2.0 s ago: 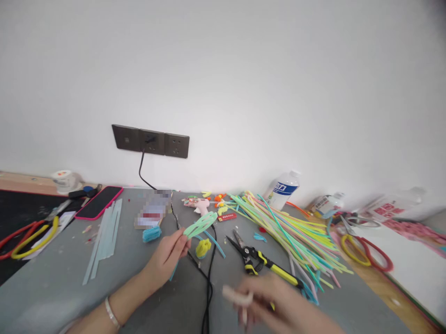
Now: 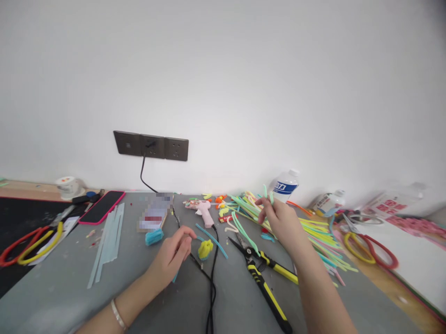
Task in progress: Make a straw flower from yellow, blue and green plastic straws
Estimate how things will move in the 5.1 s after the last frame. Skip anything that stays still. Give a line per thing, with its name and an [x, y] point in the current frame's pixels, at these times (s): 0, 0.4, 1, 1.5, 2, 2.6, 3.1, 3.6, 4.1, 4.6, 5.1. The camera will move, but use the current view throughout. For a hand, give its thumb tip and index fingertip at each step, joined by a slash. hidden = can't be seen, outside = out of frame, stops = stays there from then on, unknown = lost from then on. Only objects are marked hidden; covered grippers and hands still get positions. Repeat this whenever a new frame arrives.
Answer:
yellow and blue straw flower: [205, 249] [205, 249] [205, 249] [205, 249] [205, 249] [205, 249] [204, 250] [200, 248] [195, 229] [204, 249] [203, 247]
single light green straw: hidden [261, 225] [265, 213] [262, 232] [243, 226] [244, 225] [250, 222] [236, 220] [231, 218] [235, 221] [235, 221]
left hand: [190, 237]/[195, 241] [191, 237]/[196, 245] [188, 232]/[192, 240] [188, 231]/[192, 239] [196, 243]/[193, 241] [196, 244]/[201, 242] [201, 252]/[205, 249] [197, 248]/[205, 237] [189, 228]/[190, 222] [198, 242]/[201, 236] [196, 243]/[198, 237]
right hand: [262, 200]/[255, 207] [258, 210]/[252, 222] [248, 212]/[245, 213] [239, 217]/[245, 226] [231, 222]/[229, 221] [238, 216]/[237, 233] [241, 216]/[238, 233] [226, 229]/[224, 223] [225, 234]/[222, 227] [229, 233]/[216, 229] [220, 239]/[222, 242]

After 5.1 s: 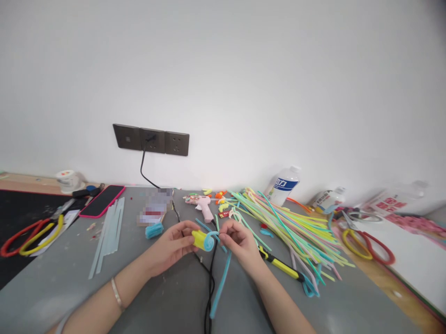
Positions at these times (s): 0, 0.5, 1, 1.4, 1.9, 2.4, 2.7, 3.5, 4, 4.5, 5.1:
yellow and blue straw flower: [203, 241] [199, 229] [193, 220] [196, 224] [203, 235] [209, 251] [210, 255] [194, 225] [191, 221] [203, 237] [206, 251]
left hand: [196, 237]/[198, 231] [194, 229]/[191, 227] [187, 223]/[182, 224] [190, 229]/[184, 230] [191, 239]/[195, 240] [199, 253]/[198, 251] [200, 256]/[195, 256] [190, 230]/[179, 231] [186, 226]/[178, 230] [194, 242]/[194, 244] [197, 256]/[196, 257]
right hand: [219, 233]/[221, 237] [214, 235]/[213, 233] [210, 243]/[201, 240] [210, 242]/[209, 248] [215, 241]/[214, 243] [221, 231]/[221, 232] [222, 229]/[222, 230] [216, 230]/[215, 232] [210, 239]/[213, 251] stops

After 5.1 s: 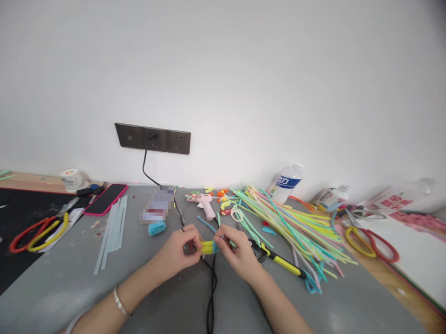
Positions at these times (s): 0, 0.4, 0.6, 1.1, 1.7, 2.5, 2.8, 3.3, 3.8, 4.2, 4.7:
yellow and blue straw flower: [208, 248] [211, 251] [211, 245] [205, 230] [206, 230] [209, 237] [208, 236] [211, 239] [209, 243] [209, 246] [209, 248]
left hand: [199, 252]/[198, 253] [203, 254]/[195, 252] [203, 248]/[193, 246] [199, 232]/[191, 236] [201, 233]/[192, 237] [205, 240]/[195, 241] [204, 240]/[195, 246] [209, 247]/[200, 244] [204, 253]/[204, 229] [199, 251]/[207, 230] [199, 252]/[210, 237]
right hand: [215, 237]/[217, 247] [217, 232]/[219, 242] [218, 230]/[220, 243] [214, 230]/[211, 242] [216, 231]/[210, 243] [213, 238]/[217, 246] [214, 235]/[208, 235] [213, 239]/[210, 239] [211, 242]/[208, 240] [210, 248]/[210, 244] [211, 249]/[211, 245]

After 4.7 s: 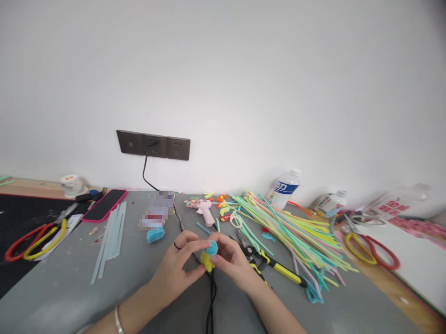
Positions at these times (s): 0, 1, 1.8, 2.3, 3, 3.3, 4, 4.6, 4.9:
yellow and blue straw flower: [208, 255] [200, 244] [198, 238] [202, 248] [203, 258] [205, 263] [197, 235] [200, 244] [201, 247]
left hand: [198, 260]/[210, 245] [199, 246]/[205, 241] [197, 233]/[197, 236] [199, 234]/[201, 242] [204, 241]/[199, 257] [207, 245]/[201, 260] [195, 228]/[190, 239] [198, 235]/[195, 241] [199, 234]/[198, 246]
right hand: [211, 257]/[211, 253] [206, 247]/[207, 239] [216, 240]/[209, 229] [210, 249]/[202, 237] [211, 244]/[212, 249] [209, 245]/[207, 241] [219, 243]/[213, 248] [213, 246]/[211, 240] [207, 247]/[203, 244]

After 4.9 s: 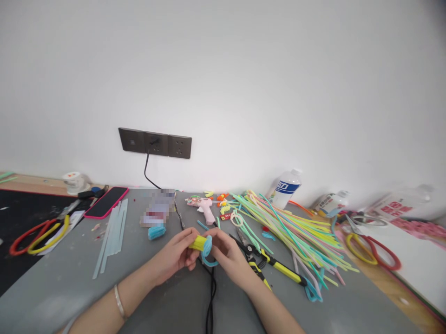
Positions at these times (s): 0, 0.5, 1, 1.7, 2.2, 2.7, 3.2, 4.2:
right hand: [207, 244]/[203, 242] [213, 240]/[207, 244] [212, 239]/[213, 244] [215, 235]/[215, 238] [219, 240]/[218, 243] [216, 238]/[216, 241] [216, 241]/[216, 241] [213, 237]/[212, 240]

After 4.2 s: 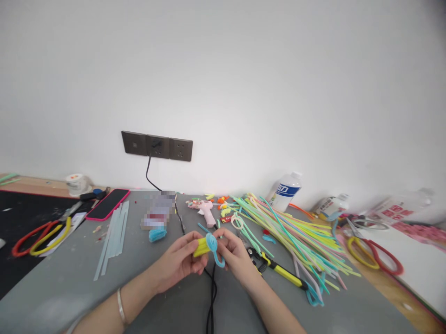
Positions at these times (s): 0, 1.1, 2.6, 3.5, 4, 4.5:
yellow and blue straw flower: [206, 245] [202, 240] [207, 257] [204, 250] [205, 256] [208, 260]
left hand: [201, 239]/[203, 247] [201, 241]/[193, 243] [208, 254]/[208, 253] [204, 241]/[202, 248] [209, 251]/[203, 256] [210, 256]/[202, 258]
right hand: [213, 239]/[213, 242] [218, 242]/[219, 248] [220, 237]/[222, 244] [219, 240]/[217, 244] [214, 248]/[215, 252] [216, 242]/[216, 246]

